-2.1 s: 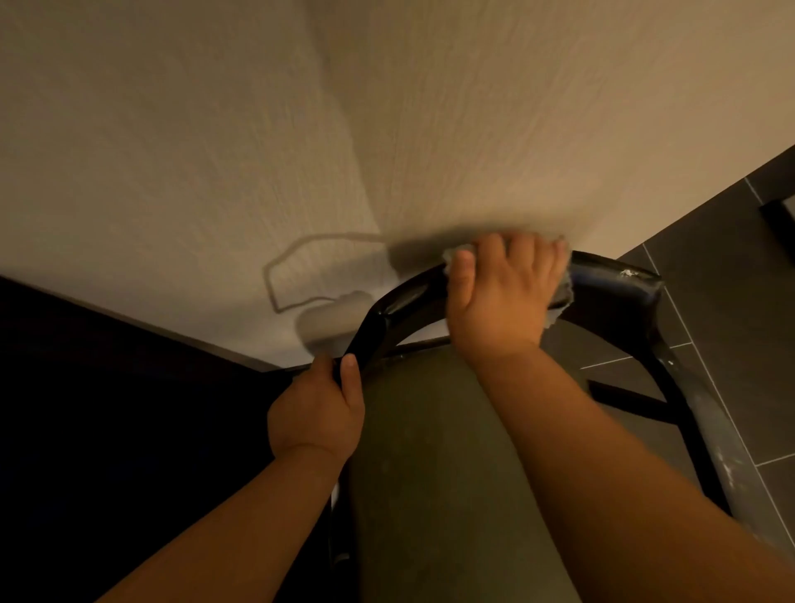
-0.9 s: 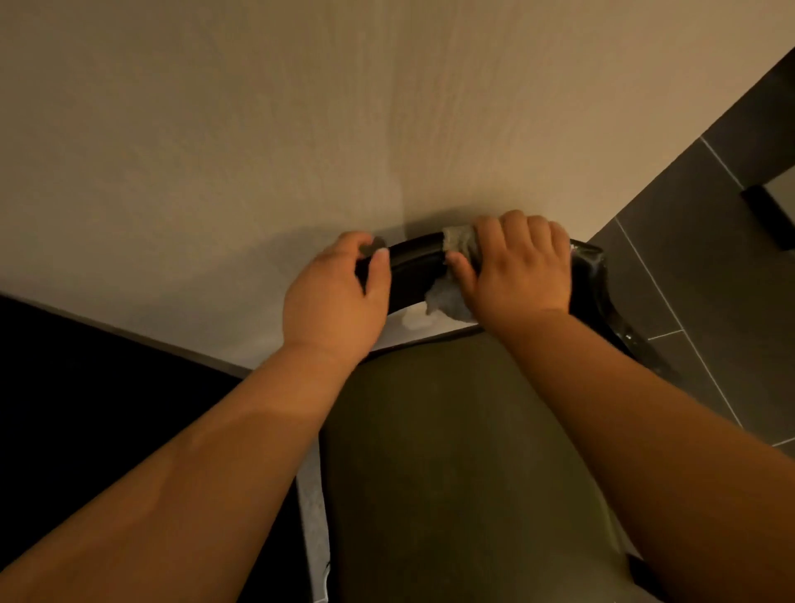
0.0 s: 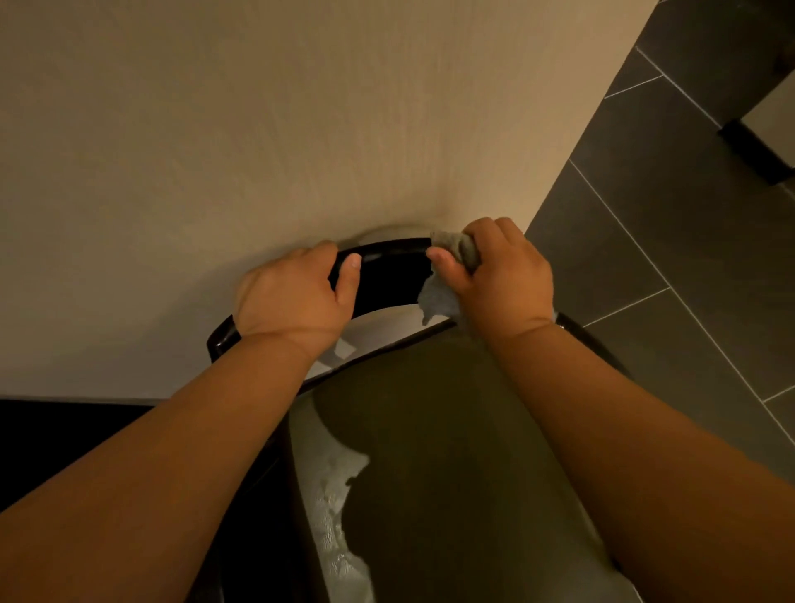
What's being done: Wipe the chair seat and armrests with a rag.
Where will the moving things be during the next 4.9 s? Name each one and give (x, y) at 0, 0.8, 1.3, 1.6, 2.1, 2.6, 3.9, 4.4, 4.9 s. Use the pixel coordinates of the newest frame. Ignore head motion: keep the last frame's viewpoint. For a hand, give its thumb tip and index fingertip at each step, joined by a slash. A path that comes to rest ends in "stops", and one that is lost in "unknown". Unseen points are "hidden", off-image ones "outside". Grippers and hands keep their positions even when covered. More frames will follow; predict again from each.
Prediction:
gray cleaning rag: (447, 267) (495, 276) (512, 297) (518, 320) (539, 328) (551, 323) (567, 340) (584, 364) (594, 377)
left hand: (348, 256)/(326, 277) (347, 255)/(323, 274) (346, 253)/(320, 275) (347, 253)/(319, 276) (415, 242)/(390, 234) (526, 264)/(485, 261) (526, 259)/(482, 249) (521, 261)/(475, 249) (583, 327)/(551, 311)
right hand: (434, 247)/(466, 250) (457, 289)/(497, 258) (481, 310)/(521, 293) (511, 320)/(539, 303) (521, 324)/(556, 320) (532, 329)/(569, 330) (561, 353)/(587, 343) (578, 384)/(609, 361) (589, 393)/(626, 363)

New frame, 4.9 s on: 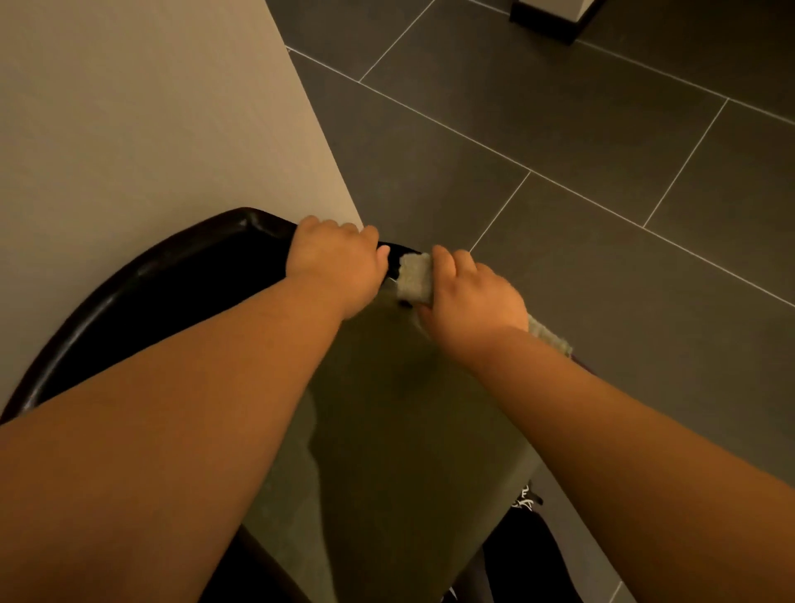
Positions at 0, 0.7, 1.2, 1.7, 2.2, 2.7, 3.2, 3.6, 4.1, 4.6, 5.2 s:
gray cleaning rag: (419, 281) (468, 315) (508, 344) (532, 364) (529, 367) (573, 389) (571, 403) (574, 417) (546, 392) (561, 399) (562, 392)
left hand: (382, 242)/(357, 243) (408, 238)/(383, 250) (452, 254)/(429, 265) (484, 265)/(460, 288) (479, 268)/(456, 291) (481, 267)/(456, 290) (483, 269)/(456, 281) (480, 269)/(455, 281) (476, 271)/(460, 270) (474, 266)/(460, 270) (473, 265)/(453, 263)
right hand: (420, 297)/(440, 254) (463, 337)/(494, 277) (496, 368)/(534, 299) (520, 388)/(558, 319) (519, 397)/(553, 328) (558, 407)/(588, 379) (594, 382)/(594, 404) (587, 413)/(600, 402) (546, 419)/(573, 348) (549, 421)/(584, 345) (553, 378)/(570, 322)

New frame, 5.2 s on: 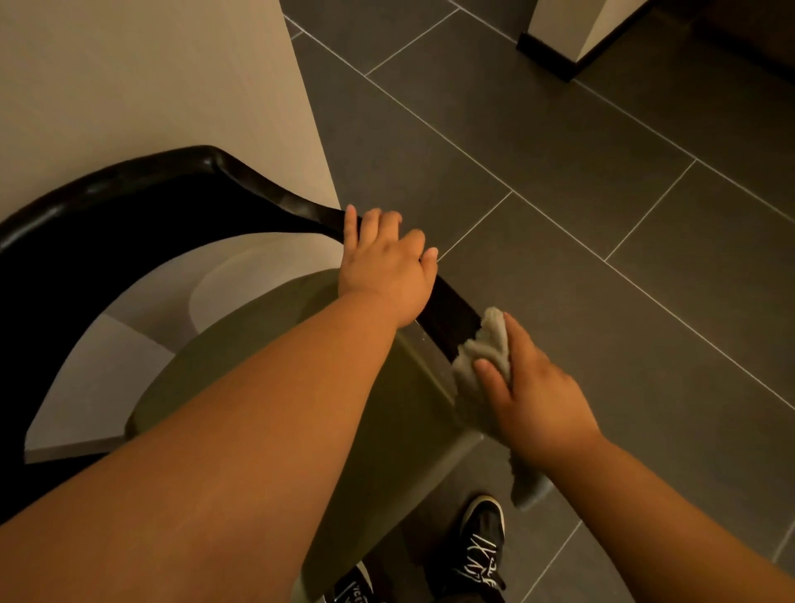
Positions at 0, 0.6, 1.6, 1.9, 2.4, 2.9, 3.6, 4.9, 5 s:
gray cleaning rag: (487, 373) (528, 419) (212, 519) hidden hidden hidden hidden hidden hidden
left hand: (428, 246)/(412, 245) (357, 427)/(352, 395) outside unknown
right hand: (479, 357)/(506, 312) (555, 385)/(557, 396) (86, 395)/(52, 372) unknown

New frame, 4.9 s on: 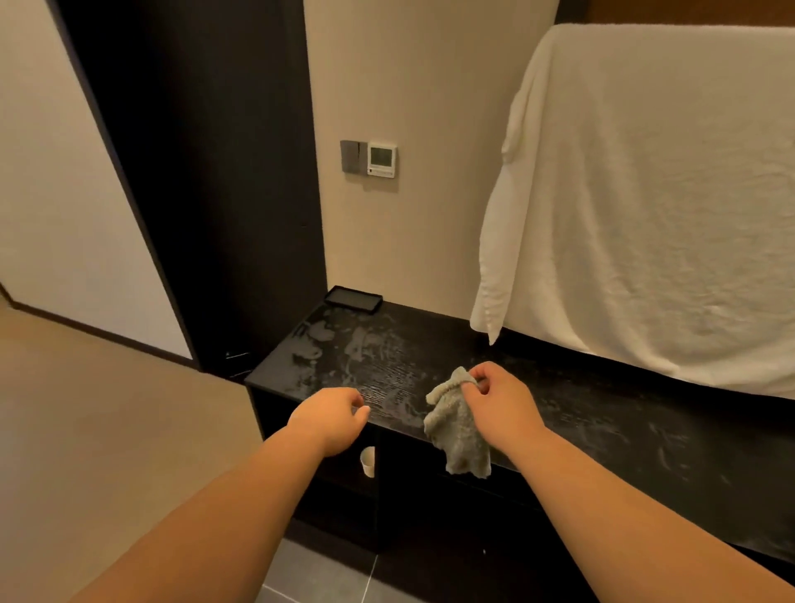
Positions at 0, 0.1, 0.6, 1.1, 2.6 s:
gray cleaning rag: (456, 423) (419, 409) (323, 369) (335, 320) (360, 287)
left hand: (367, 405)/(362, 408) (335, 394)/(330, 397) (261, 372)/(259, 379) (295, 320)/(292, 327) (339, 264)/(339, 269)
right hand: (465, 380)/(464, 382) (428, 367)/(428, 369) (332, 333)/(331, 334) (340, 296)/(339, 297) (370, 278)/(376, 276)

